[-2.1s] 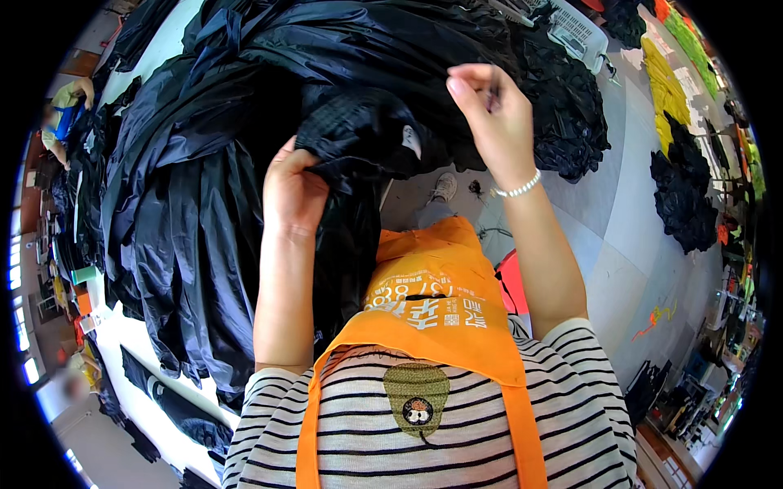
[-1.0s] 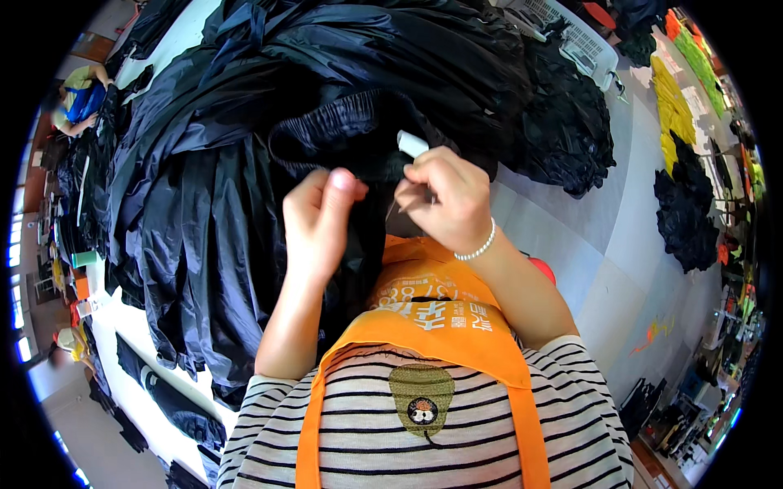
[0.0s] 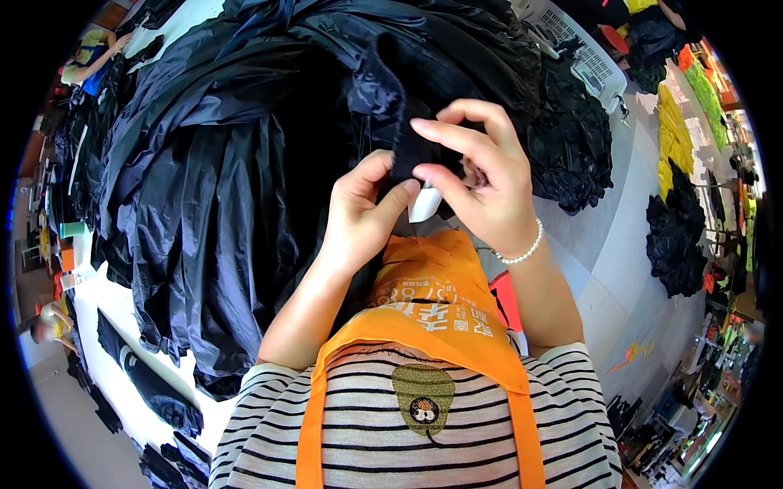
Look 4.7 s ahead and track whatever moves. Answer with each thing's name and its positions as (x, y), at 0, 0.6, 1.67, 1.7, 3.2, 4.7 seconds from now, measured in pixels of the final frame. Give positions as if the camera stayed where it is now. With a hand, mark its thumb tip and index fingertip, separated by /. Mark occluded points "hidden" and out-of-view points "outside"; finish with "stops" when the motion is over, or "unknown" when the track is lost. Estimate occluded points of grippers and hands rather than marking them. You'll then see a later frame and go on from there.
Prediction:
thread snips: (475, 174) (469, 173) (474, 173) (472, 174) (450, 185) (489, 183)
black elastic-waist pants: (398, 128) (407, 133) (418, 145) stops
left hand: (413, 188)/(418, 170) (404, 193)/(410, 186) (408, 187)/(415, 181) (408, 187)/(415, 182) (429, 202)/(436, 193) (415, 193)/(427, 188)
right hand: (425, 168)/(426, 134) (419, 185)/(419, 158) (460, 180)/(469, 160) (459, 185)/(467, 167) (434, 191)/(452, 175) (469, 168)/(475, 164)

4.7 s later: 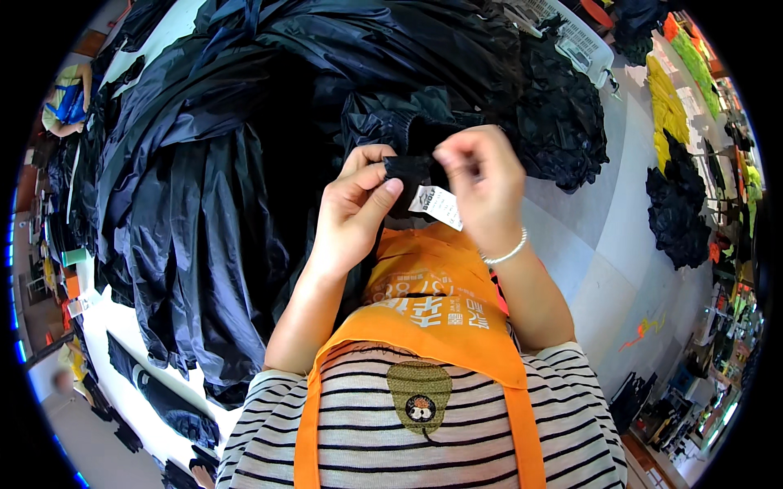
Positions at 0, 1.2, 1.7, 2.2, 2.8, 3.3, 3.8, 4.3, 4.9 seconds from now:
thread snips: (472, 167) (478, 178) (490, 202) (495, 196) (480, 201) (489, 197) (490, 187) (483, 195) (470, 194)
black elastic-waist pants: (398, 137) (418, 139) (469, 144) (478, 146) (500, 158) (509, 155) (474, 154) (471, 154) (442, 132)
left hand: (396, 185)/(409, 179) (438, 181)/(440, 160) (445, 192)/(442, 168) (441, 205)/(439, 189) (445, 212)/(441, 202) (441, 211)/(443, 200) (433, 188)/(432, 185) (437, 194)/(436, 188) (435, 198)/(437, 191)
right hand: (451, 154)/(455, 149) (454, 196)/(456, 187) (460, 201)/(450, 180) (467, 194)/(471, 187) (454, 190)/(456, 184) (451, 194)/(454, 197) (493, 181)/(489, 179) (469, 202)/(477, 191) (459, 203)/(464, 190)

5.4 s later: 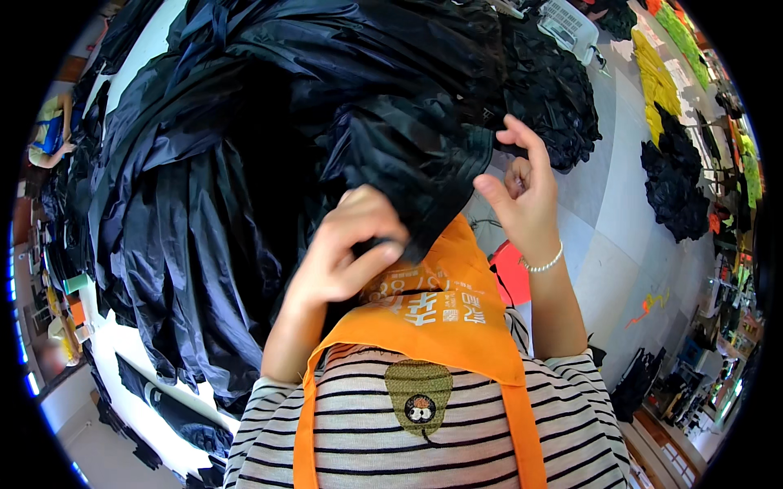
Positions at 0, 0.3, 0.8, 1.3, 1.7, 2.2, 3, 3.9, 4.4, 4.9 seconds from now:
thread snips: (519, 183) (505, 164) (490, 142) (479, 129) (497, 111) (497, 232) (493, 115) (432, 142) (394, 162) (403, 154)
black elastic-waist pants: (410, 165) (310, 214) (300, 225) (305, 224) (263, 269) stops
black elastic-waist pants: hidden hidden hidden (397, 140) (411, 144) (425, 187) (407, 159) (350, 146) (354, 125) (349, 126)
left hand: (395, 253)/(396, 243) (221, 327)/(233, 314) (373, 220)/(376, 206) (353, 257)/(361, 242) (411, 158)/(412, 166) (358, 141)/(398, 143) (403, 216)/(337, 168) (335, 207)/(334, 194) (354, 202)/(351, 187) (347, 195)/(348, 183)
right hand: (468, 180)/(493, 138) (383, 263)/(369, 207) (337, 295)/(314, 286) (456, 130)/(478, 122) (472, 108)/(492, 109) (479, 239)/(479, 184) (446, 101)/(442, 108) (357, 153)/(323, 148) (337, 193)/(341, 182) (357, 168)/(359, 152)

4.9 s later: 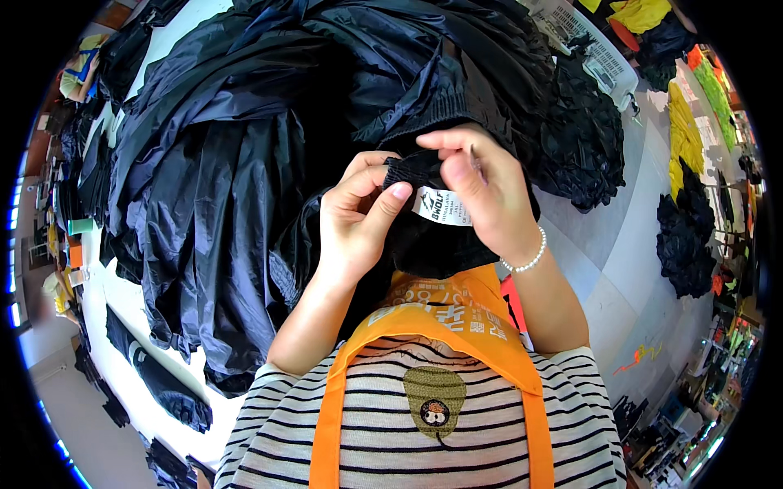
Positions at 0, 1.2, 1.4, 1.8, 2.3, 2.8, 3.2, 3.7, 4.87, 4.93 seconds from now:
thread snips: (475, 166) (454, 186) (457, 184) (451, 187) (449, 189) (479, 183) (486, 177) (471, 194) (476, 202) (475, 209)
black elastic-waist pants: (428, 128) (436, 136) (436, 135) (438, 136) (441, 137) (443, 137) (444, 138) (450, 140) (461, 137) (463, 138)
left hand: (411, 193)/(414, 182) (409, 189)/(415, 181) (411, 193)/(418, 186) (418, 197)/(425, 190) (421, 202)/(430, 193) (419, 199)/(428, 191) (421, 202)/(432, 192) (416, 193)/(428, 185) (429, 200)/(455, 190) (443, 203)/(443, 192)
right hand: (430, 169)/(434, 155) (439, 195)/(448, 176) (439, 193)/(446, 178) (435, 197)/(439, 177) (435, 198)/(440, 179) (444, 190)/(451, 168) (451, 160)/(454, 164) (450, 200)/(465, 187) (449, 206)/(465, 174) (458, 209)/(459, 180)

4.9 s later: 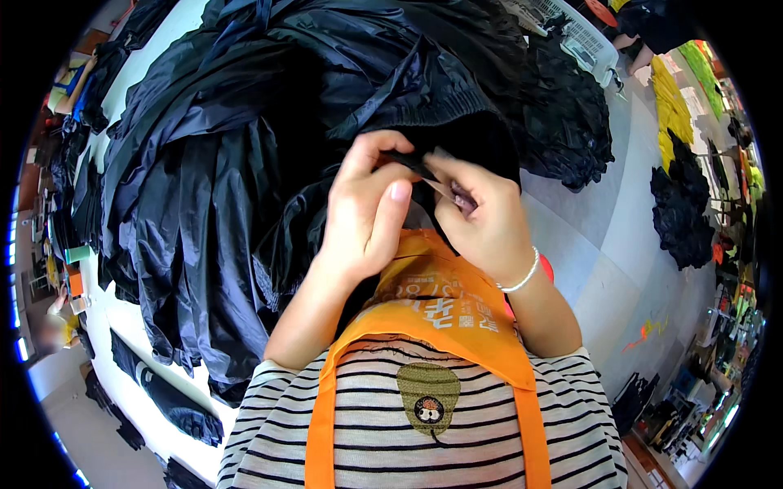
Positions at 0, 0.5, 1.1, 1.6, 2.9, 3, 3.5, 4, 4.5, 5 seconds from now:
thread snips: (450, 193) (480, 189) (482, 198) (499, 200) (485, 186) (484, 186) (484, 181) (473, 191) (480, 190) hidden
black elastic-waist pants: (428, 122) (459, 164) (462, 168) (453, 161) (445, 166) (446, 166) (435, 163) (432, 159) (435, 162) (314, 247)
left hand: (411, 188)/(414, 179) (429, 211)/(432, 161) (449, 212)/(436, 201) (442, 212)/(436, 203) (432, 190)/(428, 185) (432, 192)/(429, 186) (432, 198)/(428, 189) (431, 198)/(426, 192) (434, 204)/(426, 196) (187, 290)/(227, 218)
right hand: (433, 195)/(431, 165) (445, 203)/(438, 179) (467, 188)/(468, 179) (465, 200)/(469, 187) (467, 190)/(474, 182) (465, 190)/(472, 184) (462, 187)/(468, 179) (451, 198)/(461, 186) (444, 190)/(455, 180) (349, 290)/(339, 264)

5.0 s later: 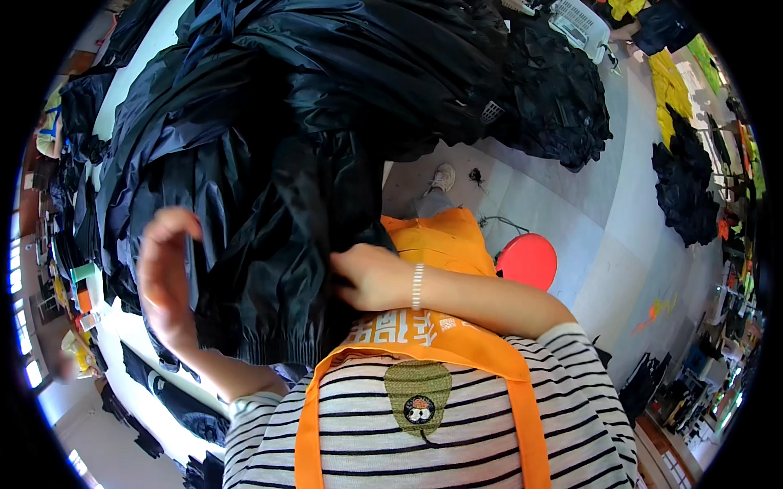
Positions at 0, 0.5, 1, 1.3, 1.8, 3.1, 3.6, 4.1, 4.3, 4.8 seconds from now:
thread snips: hidden hidden (460, 183) (480, 178) (490, 184) (498, 163) (521, 142) (495, 153) (476, 151) (485, 138)
black elastic-waist pants: (294, 251) (320, 212) (294, 197) stops
black elastic-waist pants: hidden (408, 99) (397, 122) (383, 133) (403, 125) (415, 105) (411, 90) (397, 90) (393, 93) (389, 94)
left hand: (169, 305)/(203, 232) (367, 232)/(362, 222) (420, 201)/(386, 152) (382, 209)/(354, 148) (396, 193)/(378, 130) (401, 167)/(447, 147) (453, 155)/(450, 128) (443, 166)/(436, 142) (438, 167)/(430, 149) (432, 161)/(425, 148)
right hand: (338, 288)/(327, 263) (447, 178)/(454, 170) (426, 192)/(433, 183) (447, 182)/(446, 176) (449, 186)/(470, 162) (463, 163)/(467, 164) (498, 134)/(497, 123) (461, 150)/(468, 144) (453, 143)/(458, 142) (454, 126)/(462, 126)

